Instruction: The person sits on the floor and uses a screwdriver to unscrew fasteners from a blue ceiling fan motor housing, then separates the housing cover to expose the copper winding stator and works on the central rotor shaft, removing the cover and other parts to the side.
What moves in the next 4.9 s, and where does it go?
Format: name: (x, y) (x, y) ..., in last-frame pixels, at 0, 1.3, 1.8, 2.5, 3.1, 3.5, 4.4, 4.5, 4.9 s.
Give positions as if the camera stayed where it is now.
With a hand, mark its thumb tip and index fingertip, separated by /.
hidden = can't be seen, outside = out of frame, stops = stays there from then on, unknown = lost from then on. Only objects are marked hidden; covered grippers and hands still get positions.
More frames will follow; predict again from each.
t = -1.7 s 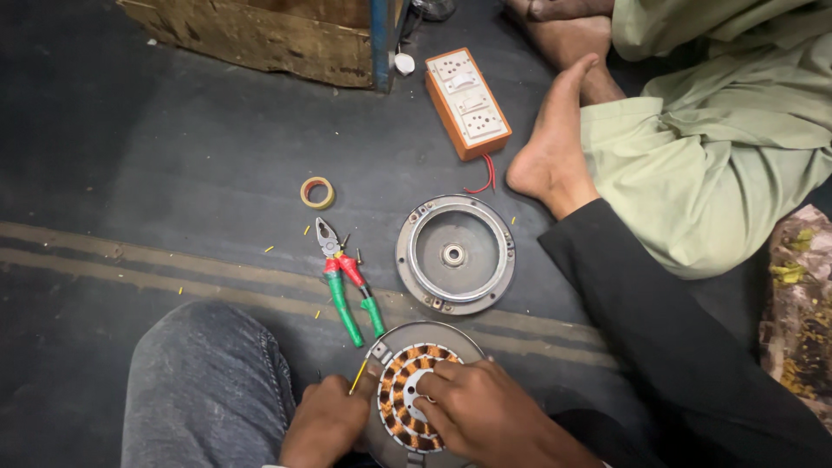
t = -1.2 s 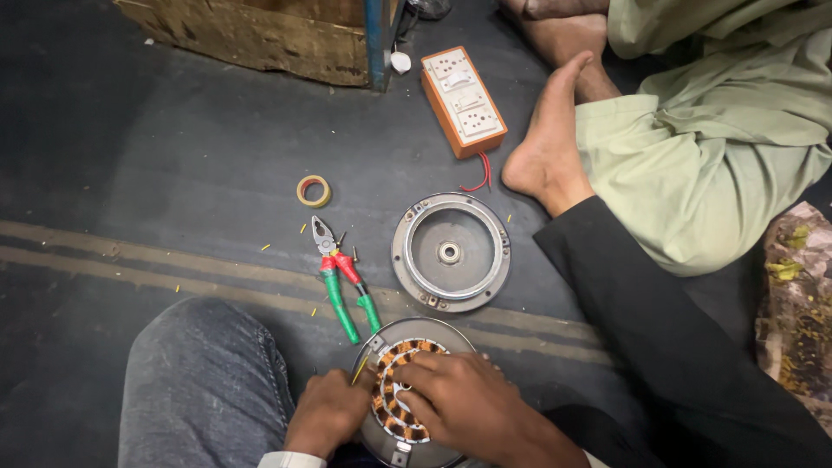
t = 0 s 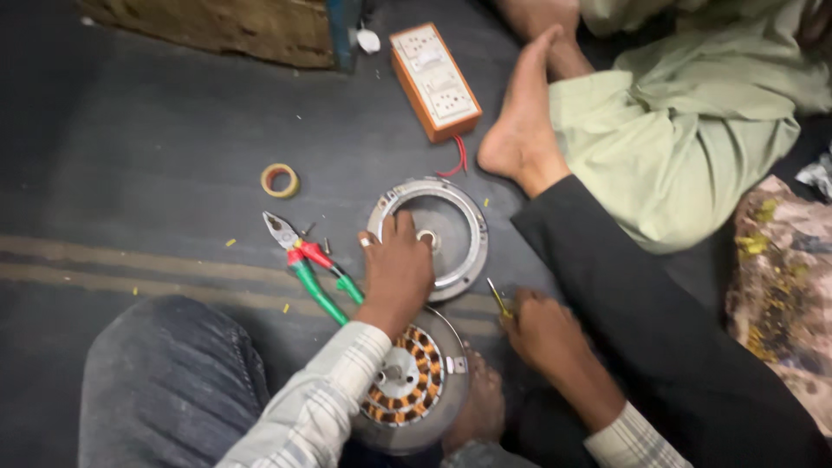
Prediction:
blue fan motor cover with silver inner ring: (429, 239) (430, 267) (475, 305) (454, 272) (417, 221) (364, 195) (355, 216) (341, 224) (367, 252)
yellow screwdriver: (502, 304) (516, 338) stops
left hand: (429, 256)/(429, 246) (370, 236)/(446, 258) (424, 254)/(491, 283) (380, 223)/(469, 272) (349, 206)/(443, 210) (384, 236)/(404, 188) (439, 313)/(424, 224) (461, 316)/(461, 261) (456, 317)/(453, 245)
right hand: (507, 317)/(522, 309) (436, 330)/(450, 192) (494, 339)/(496, 261) (561, 220)/(513, 277) (551, 219)/(503, 269) (561, 234)/(513, 275) (434, 287)/(433, 268) (438, 290)/(441, 274) (570, 305)/(560, 191)

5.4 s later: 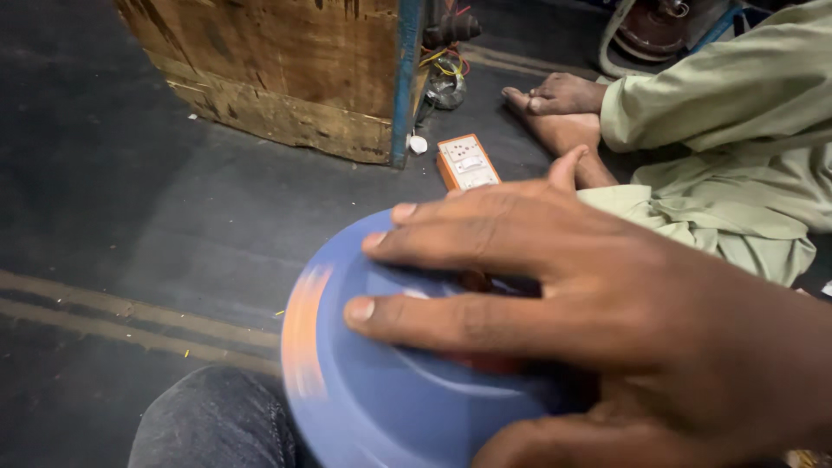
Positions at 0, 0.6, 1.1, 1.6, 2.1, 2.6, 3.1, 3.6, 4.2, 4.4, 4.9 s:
blue fan motor cover with silver inner ring: (422, 358) (465, 348) (508, 346) (523, 381) (527, 388) (486, 344) (456, 312) (486, 328) (498, 360) (485, 324) (444, 260)
left hand: (508, 415)/(508, 333) (508, 408)/(516, 326) (471, 348)/(499, 335) (445, 328)/(533, 357) (470, 333)/(545, 368) (436, 315)/(501, 322) (423, 315)/(467, 301) (460, 340)/(491, 335) (509, 374)/(497, 349) (480, 349)/(467, 336) (447, 277)/(438, 262)
right hand: outside/(370, 325) (498, 388)/(417, 262) (527, 299)/(493, 287) (550, 414)/(532, 313) (590, 450)/(578, 396) (613, 334)/(568, 339) (603, 341)/(560, 324) (579, 281)/(504, 270) (541, 331)/(506, 328) (529, 298)/(494, 290) (518, 249)/(469, 264)

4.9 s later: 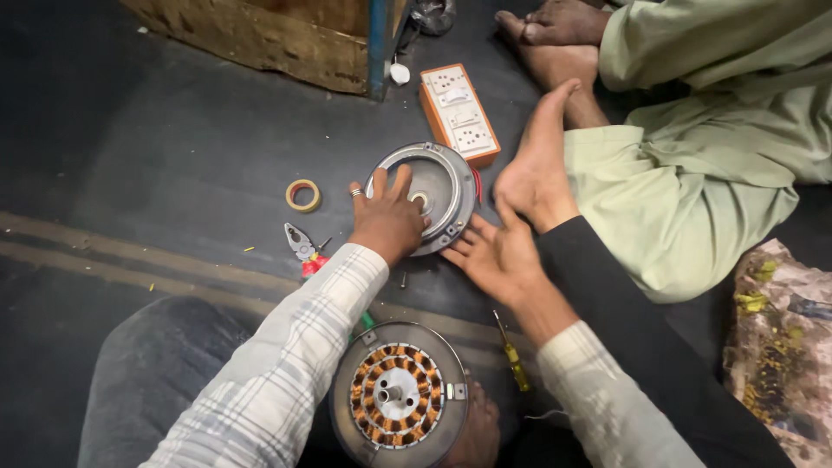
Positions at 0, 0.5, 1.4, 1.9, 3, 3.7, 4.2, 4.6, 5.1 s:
fan motor housing with copper stator: (399, 395) (398, 400) (414, 396) (408, 337) (336, 304) (344, 301) stops
yellow screwdriver: (514, 359) (509, 337) (493, 387) (506, 355) (453, 306) (477, 299) (463, 305) (447, 308) (474, 288)
left hand: (428, 222)/(419, 206) (400, 342)/(395, 312) (408, 372)/(383, 338) (389, 326)/(364, 288) (386, 315)/(338, 278) (382, 317)/(337, 280) stops
right hand: (500, 194)/(451, 209) (508, 349)/(524, 329) (477, 384)/(475, 367) (466, 352)/(470, 337) (429, 312)/(444, 312) (445, 313)/(449, 312) (424, 315)/(453, 293) (436, 310)/(445, 297) (460, 296)/(465, 285)

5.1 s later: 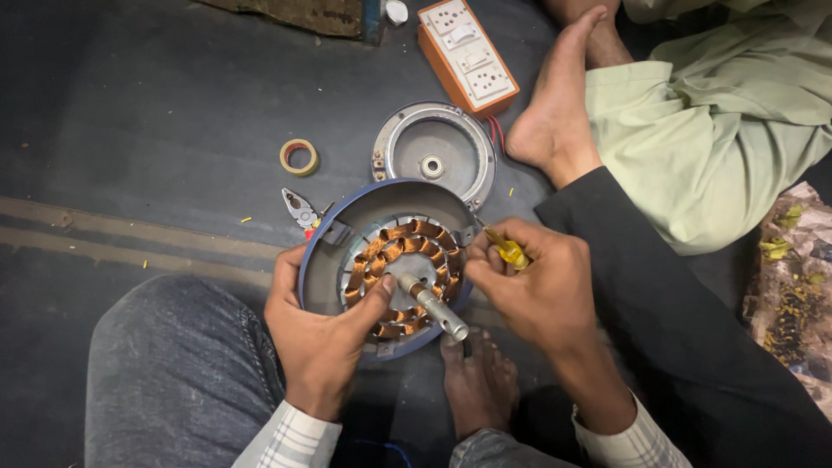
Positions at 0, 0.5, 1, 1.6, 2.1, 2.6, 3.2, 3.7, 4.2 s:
yellow screwdriver: (506, 247) (526, 240) (473, 273) (500, 304) (477, 281) (479, 276) (517, 258) (511, 283) (540, 261)
right hand: (473, 258)/(478, 246) (484, 233)/(490, 225) (437, 262)/(445, 247) (453, 306)/(455, 291) (431, 280)/(453, 267) (446, 276)/(453, 270) (483, 264)/(484, 260) (468, 291)/(464, 289) (495, 272)/(492, 270)

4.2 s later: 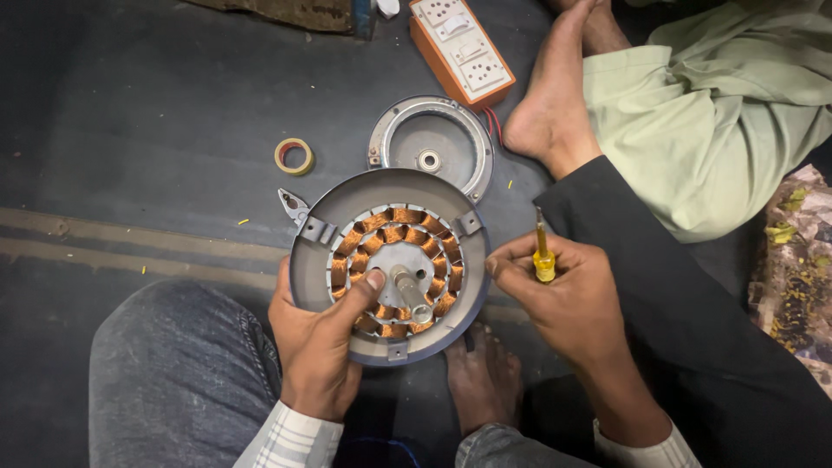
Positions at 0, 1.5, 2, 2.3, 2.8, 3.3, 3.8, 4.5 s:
fan motor housing with copper stator: (389, 266) (392, 267) (394, 268) (394, 266) (407, 275) (417, 280) (417, 279) (404, 275)
yellow screwdriver: (542, 254) (537, 267) (556, 264) (577, 270) (534, 297) (557, 289) (608, 289) (534, 286)
left hand: (376, 279)/(340, 243) (379, 276)/(350, 237) (377, 276)/(352, 241) (378, 275)/(353, 236) (394, 284)/(366, 239) (402, 289)/(373, 243) (400, 285)/(370, 243) (392, 284)/(365, 237)
right hand: (496, 266)/(494, 264) (491, 269)/(494, 258) (506, 270)/(510, 257) (524, 276)/(527, 248) (503, 295)/(503, 272) (515, 289)/(526, 280) (559, 277)/(571, 268) (502, 286)/(498, 258)

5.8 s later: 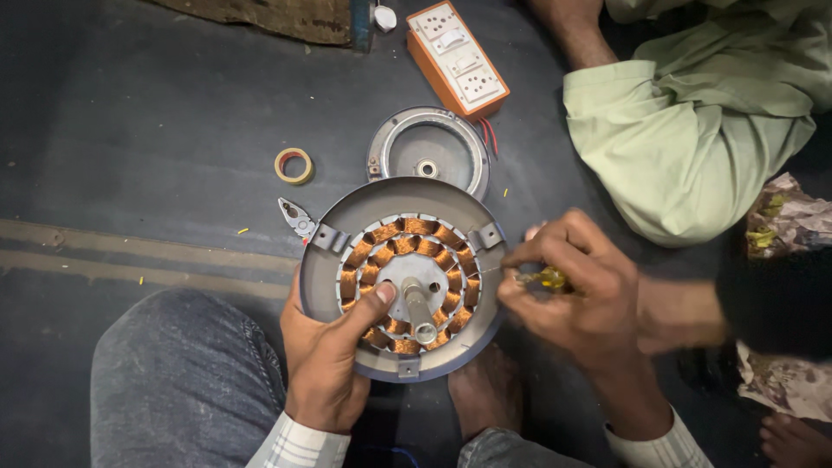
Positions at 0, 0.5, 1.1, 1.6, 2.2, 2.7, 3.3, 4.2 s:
yellow screwdriver: (546, 278) (570, 285) (519, 289) (548, 285) (582, 274) (534, 266) (517, 264) (486, 278)
right hand: (506, 276)/(512, 256) (530, 272)/(532, 250) (484, 293)/(486, 265) (508, 283)/(530, 265) (556, 265)/(559, 270) (493, 267)/(496, 231) (489, 275)/(497, 256) (461, 273)/(470, 255)

